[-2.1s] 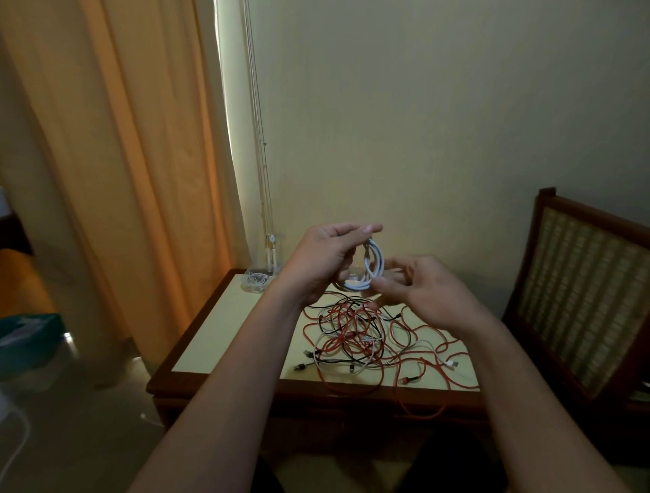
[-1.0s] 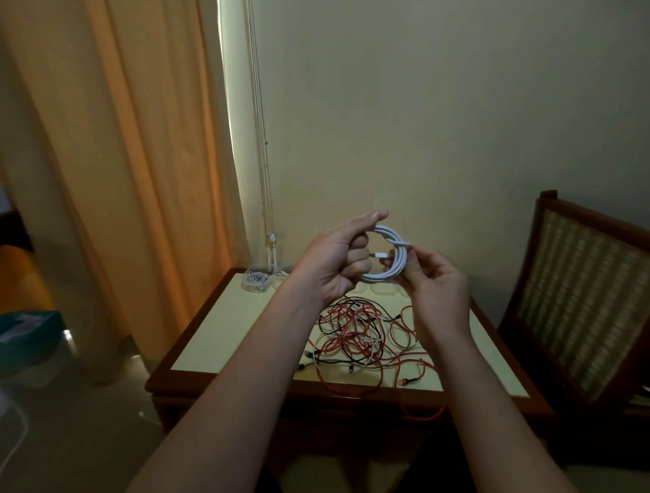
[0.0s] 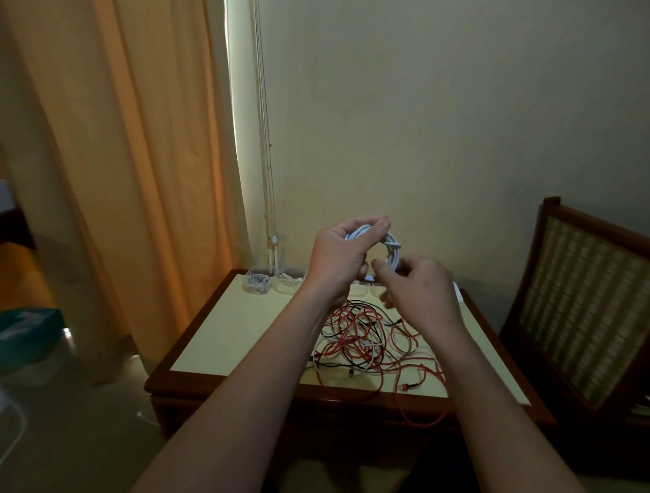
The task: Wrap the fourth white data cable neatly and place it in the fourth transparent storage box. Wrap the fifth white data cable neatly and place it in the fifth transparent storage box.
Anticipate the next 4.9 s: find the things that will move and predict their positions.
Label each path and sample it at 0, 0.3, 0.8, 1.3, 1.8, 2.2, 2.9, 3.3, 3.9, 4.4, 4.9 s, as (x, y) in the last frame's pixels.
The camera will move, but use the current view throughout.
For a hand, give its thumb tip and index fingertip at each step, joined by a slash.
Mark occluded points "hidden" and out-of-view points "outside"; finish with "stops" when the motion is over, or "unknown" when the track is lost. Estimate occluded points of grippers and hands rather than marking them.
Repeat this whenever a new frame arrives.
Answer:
white data cable: (375, 251) (364, 245) (375, 243) (357, 259) (336, 279) (316, 273) (291, 276) stops
left hand: (386, 223)/(385, 223) (373, 213)/(371, 218) (374, 208)/(371, 210) (347, 238)/(355, 246) (302, 301)/(291, 310) (287, 325)/(276, 312) (288, 310)/(273, 283) (290, 307)/(279, 282) (291, 306)/(281, 281) (296, 308)/(281, 286) (348, 306)/(338, 302)
right hand: (376, 259)/(378, 280) (375, 253)/(388, 293) (390, 256)/(377, 270) (375, 257)/(376, 258) (346, 275)/(350, 277) (322, 270)/(324, 272) (298, 269)/(295, 269) (290, 267)/(293, 276) (288, 275)/(291, 276) (320, 280)/(322, 281) (374, 305)/(377, 307)

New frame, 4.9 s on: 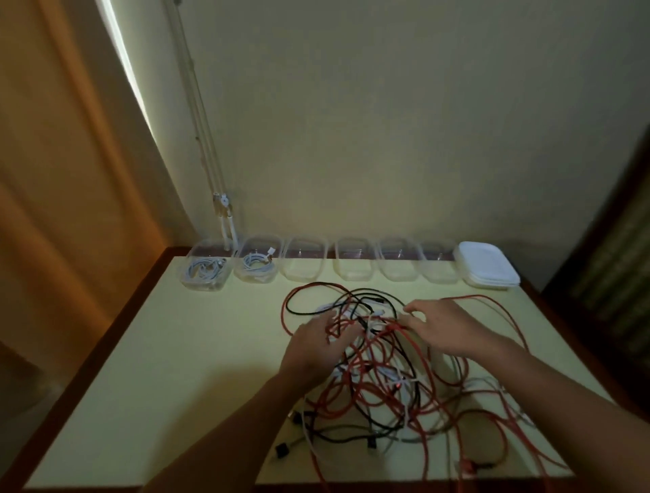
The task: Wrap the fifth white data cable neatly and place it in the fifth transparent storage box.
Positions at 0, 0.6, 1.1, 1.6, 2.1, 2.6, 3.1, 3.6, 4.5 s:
white data cable: hidden (397, 359) (412, 312) (423, 180) (481, 147) (473, 175) (453, 231) (463, 199) (472, 242)
tangle of red, black and white cables: (371, 366) (363, 360) (360, 356) (388, 351) (416, 361) (416, 361) (416, 361) (410, 358) (391, 346)
left hand: (359, 327)/(339, 309) (353, 346)/(338, 312) (353, 336)/(341, 303) (419, 266)/(404, 251) (436, 260)/(418, 250) (416, 228)/(412, 242) (484, 199)/(472, 209) (425, 281)/(422, 275) (382, 259)/(382, 263)
right hand: (403, 315)/(404, 312) (416, 357)/(412, 328) (421, 286)/(424, 303) (443, 128)/(441, 154) (509, 89)/(499, 123) (531, 199)/(524, 216) (447, 244)/(454, 261) (450, 180)/(451, 204) (466, 222)/(465, 245)

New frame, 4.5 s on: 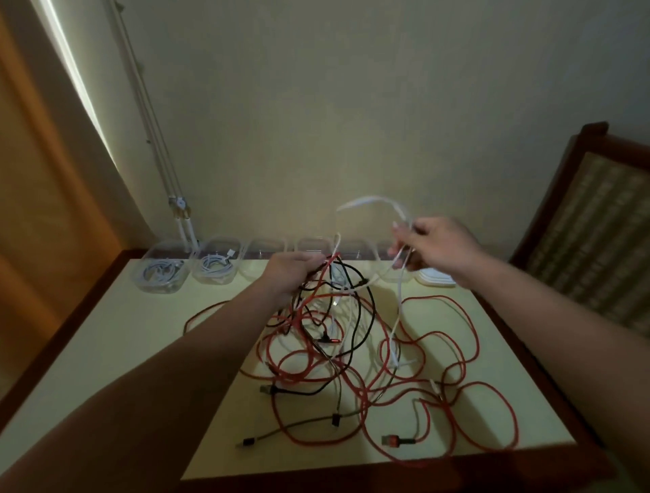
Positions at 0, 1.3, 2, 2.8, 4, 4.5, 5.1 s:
white data cable: (399, 244) (449, 211) (398, 253) (408, 253) (437, 306) outside hidden
tangle of red, black and white cables: (325, 341) (333, 354) (341, 354) (337, 356) (336, 392) stops
left hand: (326, 260)/(327, 263) (369, 294)/(372, 296) (379, 223)/(369, 224) (385, 293)/(380, 289) (326, 265)/(344, 264) (264, 261)/(368, 199) unknown
right hand: (394, 225)/(395, 246) (457, 181)/(444, 200) (367, 263)/(361, 260) (373, 238)/(364, 243) (446, 326)/(427, 311) unknown

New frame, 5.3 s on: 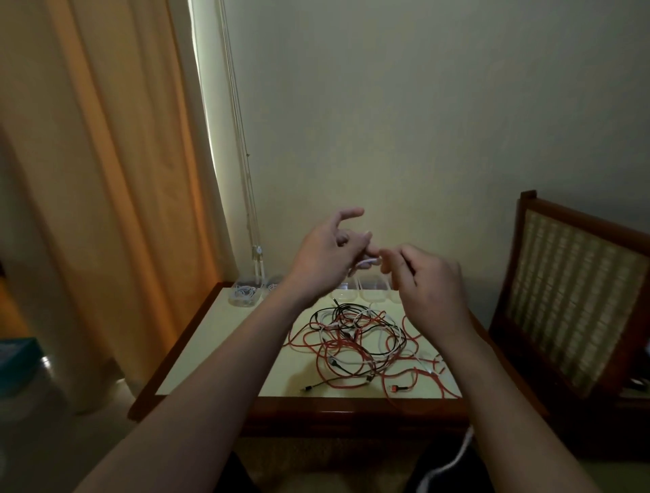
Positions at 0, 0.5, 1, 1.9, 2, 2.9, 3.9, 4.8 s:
white data cable: (376, 262) (371, 269) (373, 281) (326, 233) (326, 241) (349, 285) (365, 278) (322, 242)
left hand: (367, 234)/(363, 213) (357, 251)/(372, 244) (367, 243)/(384, 243) (296, 221)/(310, 202) (308, 218)/(315, 203) (356, 247)/(372, 257) (360, 242)/(370, 246) (304, 214)/(314, 204)
right hand: (387, 248)/(386, 270) (398, 251)/(399, 265) (384, 242)/(386, 273) (403, 267)/(403, 284) (396, 268)/(394, 286) (373, 271)/(371, 279) (376, 234)/(368, 263) (399, 256)/(395, 277)

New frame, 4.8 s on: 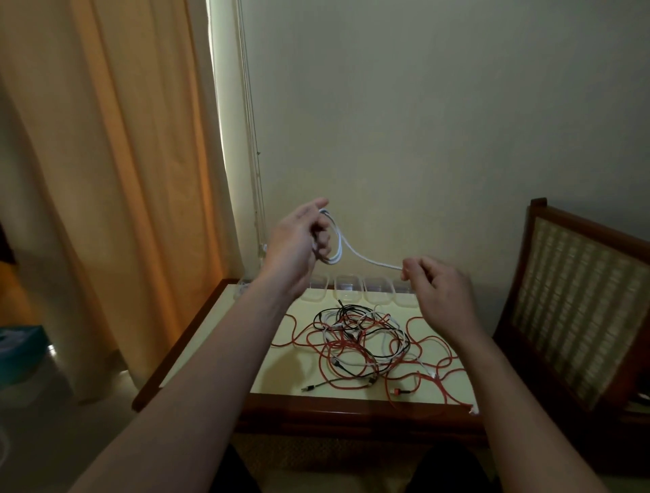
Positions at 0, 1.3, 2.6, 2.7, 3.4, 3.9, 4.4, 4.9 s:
white data cable: (332, 242) (375, 285) (371, 279) (368, 283) (358, 280) (367, 283) (349, 263) (361, 265)
left hand: (316, 214)/(326, 204) (377, 239)/(386, 246) (364, 254)/(375, 252) (365, 254)/(373, 252) (378, 251)/(378, 256) (372, 251)/(383, 254) (340, 231)/(347, 228) (346, 238)/(353, 235)
right hand: (409, 259)/(404, 280) (387, 235)/(370, 263) (385, 276)/(375, 276) (377, 279)/(362, 281) (366, 310)/(359, 305) (405, 322)/(395, 322) (388, 304)/(385, 301) (379, 285)/(383, 280)

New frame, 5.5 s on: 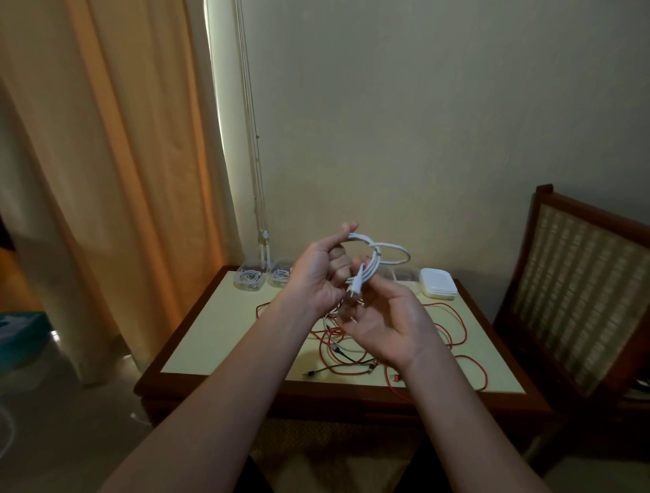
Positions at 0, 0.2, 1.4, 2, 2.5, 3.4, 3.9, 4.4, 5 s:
white data cable: (364, 260) (357, 259) (320, 273) (347, 261) (367, 259) (359, 286) (352, 281) (342, 279) (358, 270)
left hand: (349, 230)/(357, 228) (342, 231)/(350, 231) (309, 242)/(315, 240) (339, 231)/(342, 231) (357, 237)/(352, 245) (355, 265)/(356, 270) (364, 250)/(357, 254) (343, 247)/(341, 250) (351, 246)/(352, 249)
right hand: (353, 272)/(351, 262) (363, 263)/(339, 262) (374, 306)/(371, 325) (377, 306)/(377, 309) (384, 276)/(381, 266) (370, 283)/(361, 285) (362, 283)/(354, 315) (363, 297)/(354, 327) (384, 286)/(378, 280)

